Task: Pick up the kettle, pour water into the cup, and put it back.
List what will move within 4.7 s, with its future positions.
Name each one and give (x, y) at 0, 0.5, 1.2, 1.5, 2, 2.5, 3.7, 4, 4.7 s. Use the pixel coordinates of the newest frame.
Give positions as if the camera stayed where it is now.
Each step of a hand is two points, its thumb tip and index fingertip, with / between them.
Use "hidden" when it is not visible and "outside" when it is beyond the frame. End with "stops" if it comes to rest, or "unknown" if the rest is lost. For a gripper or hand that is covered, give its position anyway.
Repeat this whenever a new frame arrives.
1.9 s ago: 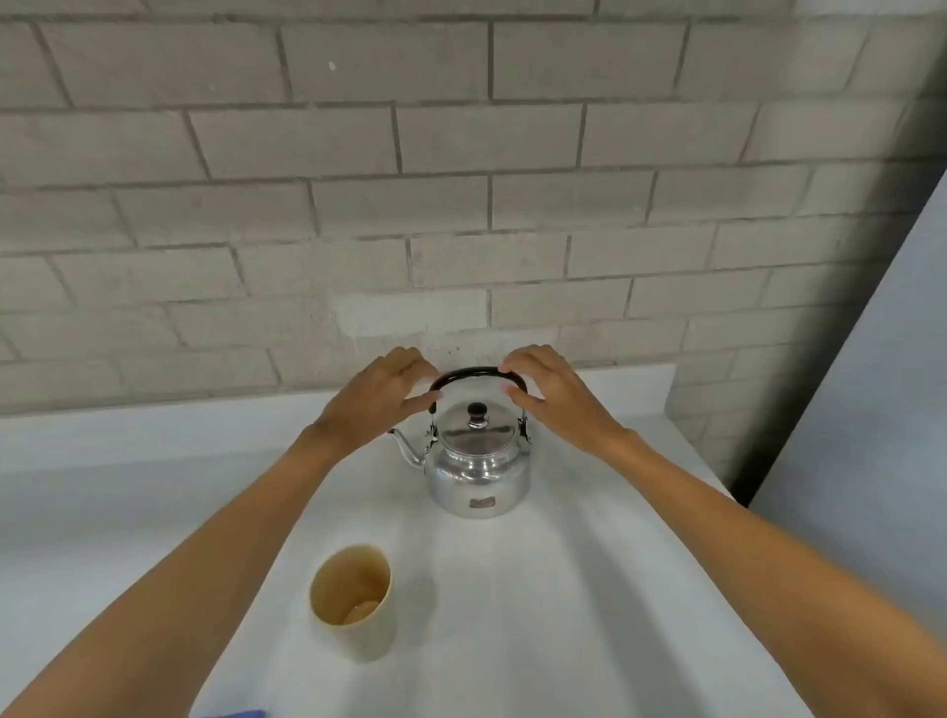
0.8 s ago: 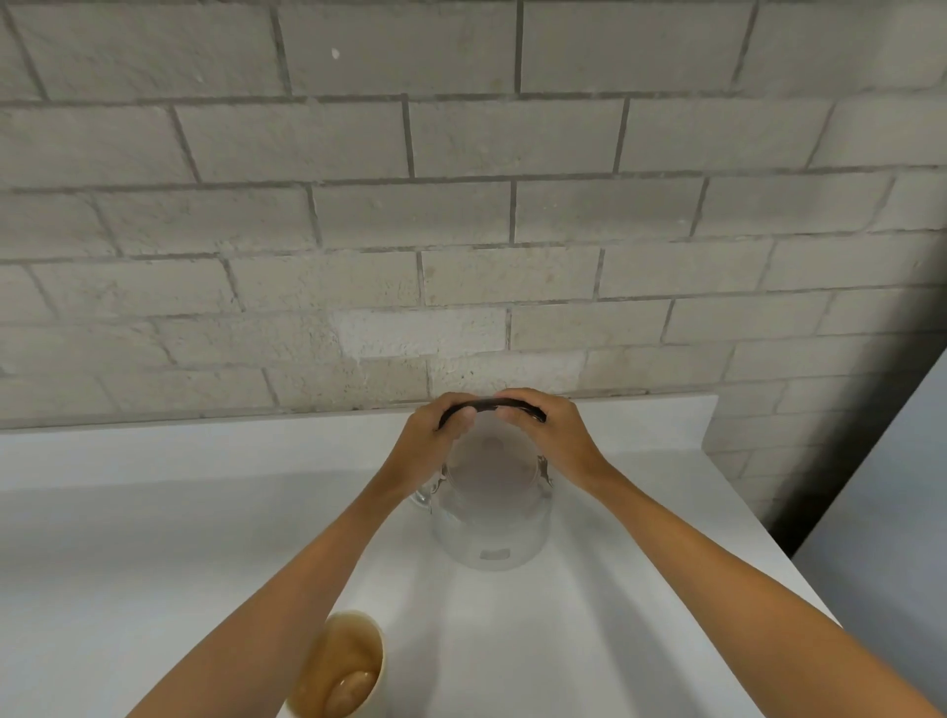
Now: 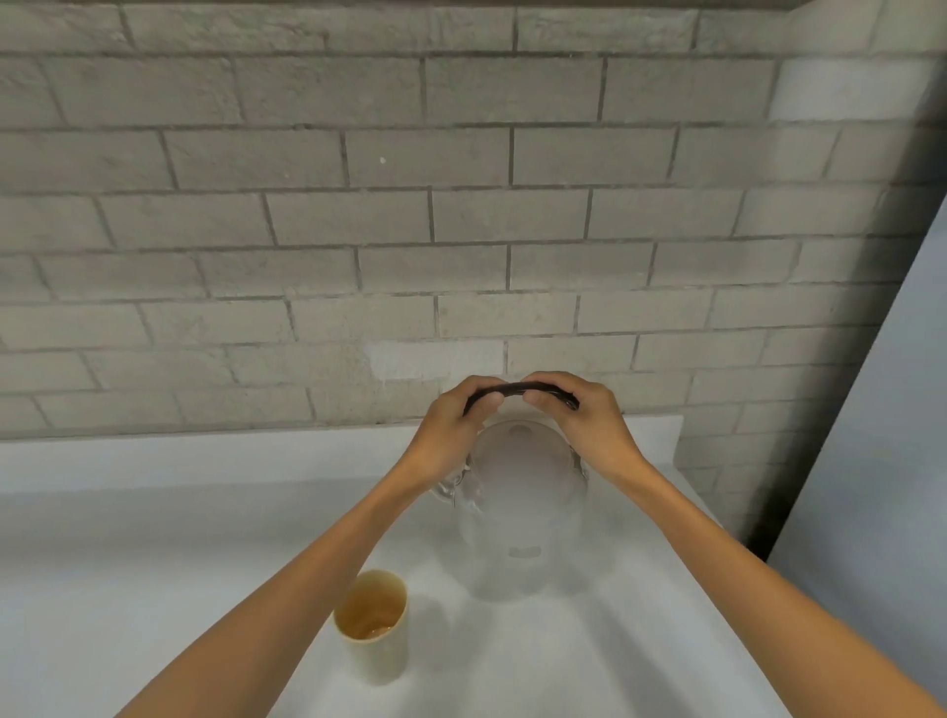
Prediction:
silver kettle with black handle: (521, 496) (522, 568) (510, 613) (523, 609) (532, 605) (540, 603) (549, 592) (549, 592) (538, 596)
left hand: (497, 393)/(508, 385) (484, 439)/(490, 415) (393, 676)/(368, 555) (389, 668)/(376, 575) stops
right hand: (526, 393)/(519, 381) (514, 427)/(505, 420) (467, 484)/(459, 469) (465, 484)/(458, 472) (469, 481)/(458, 469) (471, 480)/(461, 469) (465, 468)/(456, 459) (463, 468)/(455, 458) (470, 470)/(463, 456)

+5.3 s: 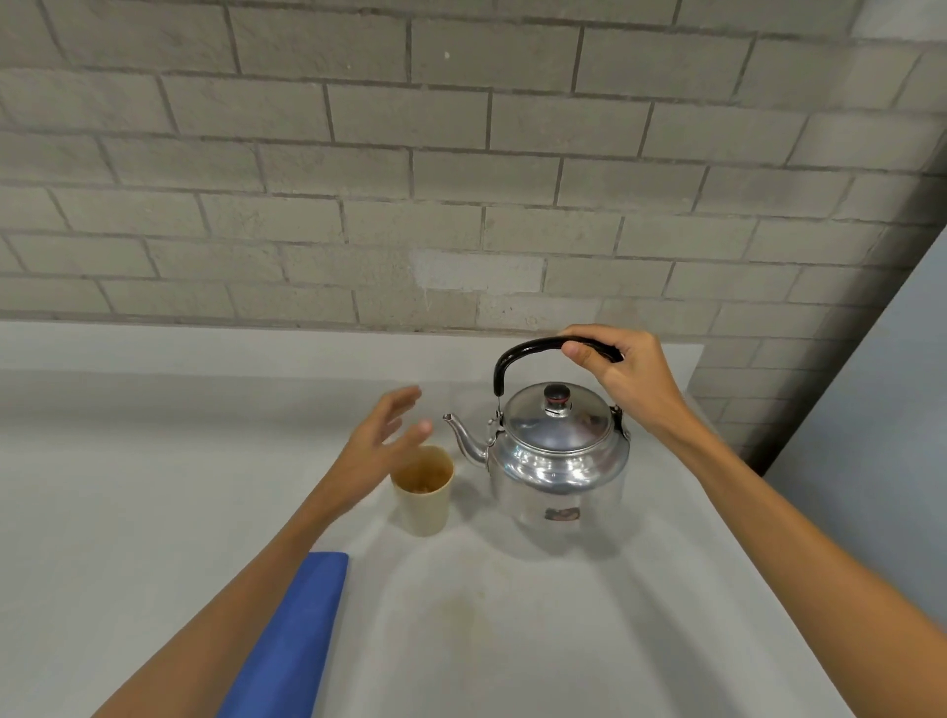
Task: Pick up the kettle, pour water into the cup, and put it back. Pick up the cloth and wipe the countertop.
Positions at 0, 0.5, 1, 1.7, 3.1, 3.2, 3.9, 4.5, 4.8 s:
silver kettle with black handle: (558, 462) (539, 452) (527, 418) (519, 395) (514, 406) stops
folded blue cloth: (293, 645) (293, 645) (293, 645) (293, 645) (293, 645) (293, 645) (296, 639) (310, 634) (357, 618)
left hand: (434, 423)/(425, 390) (529, 366)/(528, 348) (515, 347)/(521, 347) (506, 329)/(510, 335) (430, 534)/(416, 494) (402, 563)/(385, 518) (264, 706)/(216, 664) (266, 702)/outside (327, 682)/(321, 668)
right hand: (566, 347)/(557, 332) (554, 369)/(546, 358) (539, 350)/(535, 338) (531, 330)/(526, 321) (482, 519)/(482, 538) (451, 541)/(454, 561) (295, 579)/(320, 541) (316, 561)/(328, 554) (363, 540)/(365, 530)

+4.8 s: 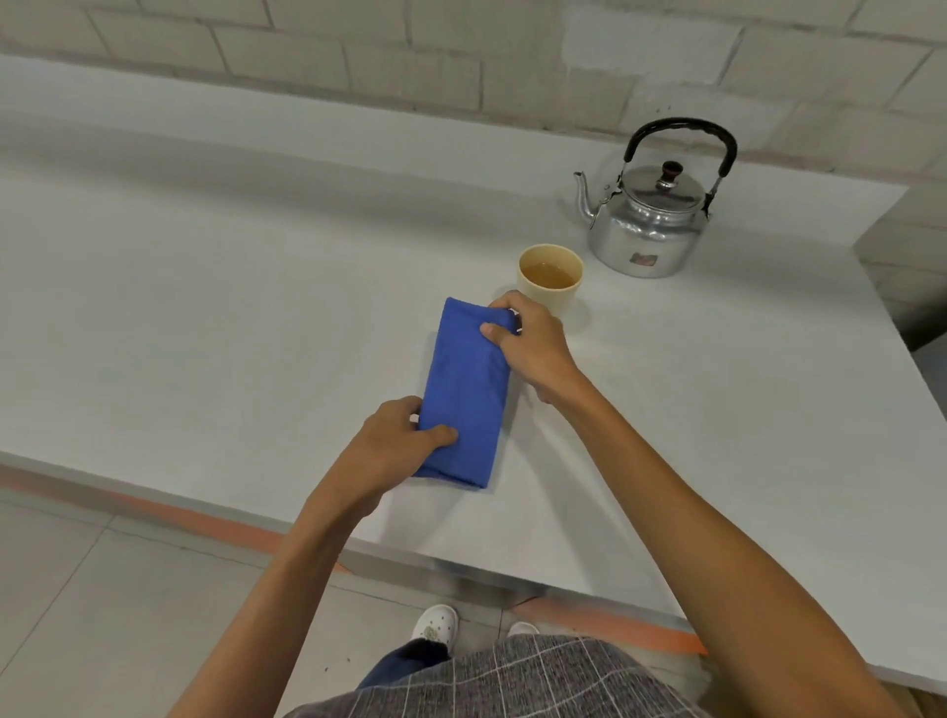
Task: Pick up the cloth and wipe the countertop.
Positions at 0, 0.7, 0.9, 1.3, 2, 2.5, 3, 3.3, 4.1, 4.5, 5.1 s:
folded blue cloth: (466, 394) (528, 435) (522, 436) (494, 472) (560, 449) (652, 448) (561, 459) (646, 512) (551, 503) (561, 447) (466, 422)
left hand: (456, 423)/(448, 414) (525, 446)/(496, 456) (462, 390)/(441, 395) (462, 385)/(462, 354) (483, 402)/(478, 362) (482, 401)/(479, 362) (482, 402)/(477, 361) (482, 402)/(479, 362) (480, 402)/(477, 362) (481, 401)/(474, 360) (465, 465)/(419, 428)
right hand: (487, 322)/(488, 315) (552, 371)/(555, 341) (514, 385)/(530, 357) (469, 428)/(475, 382) (546, 409)/(553, 368) (639, 402)/(645, 367) (550, 418)/(550, 374) (634, 458)/(631, 414) (536, 459)/(534, 411) (546, 401)/(554, 362) (445, 357)/(468, 324)

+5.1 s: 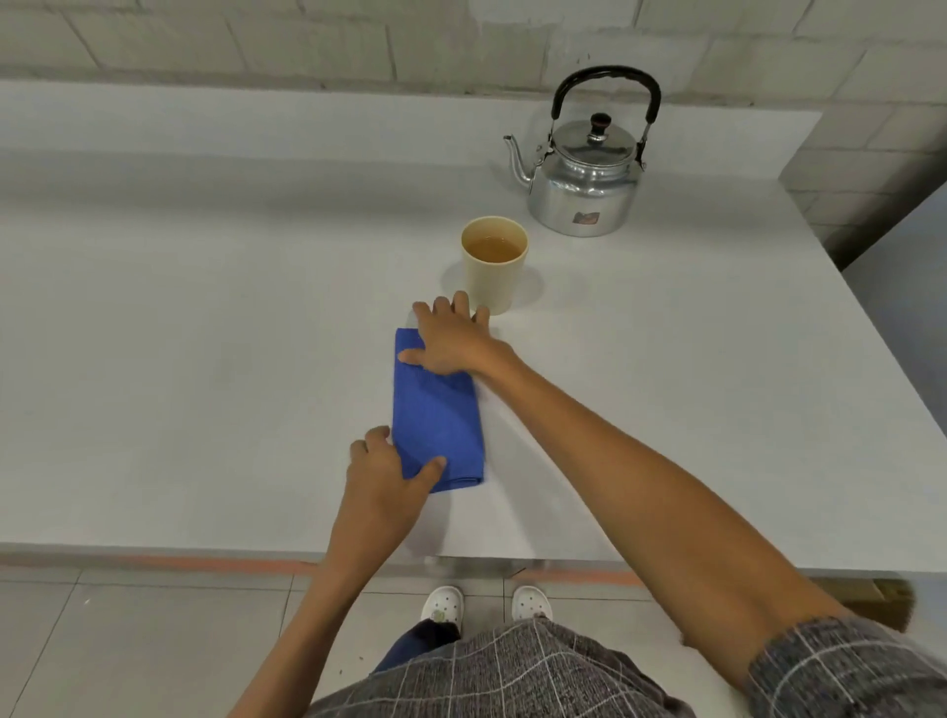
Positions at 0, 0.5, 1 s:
folded blue cloth: (436, 410) (393, 409) (346, 404)
left hand: (440, 457)/(387, 427) (386, 458)/(358, 478) (351, 438)/(295, 384)
right hand: (403, 350)/(421, 311) (362, 348)/(371, 335) (343, 346)/(312, 307)

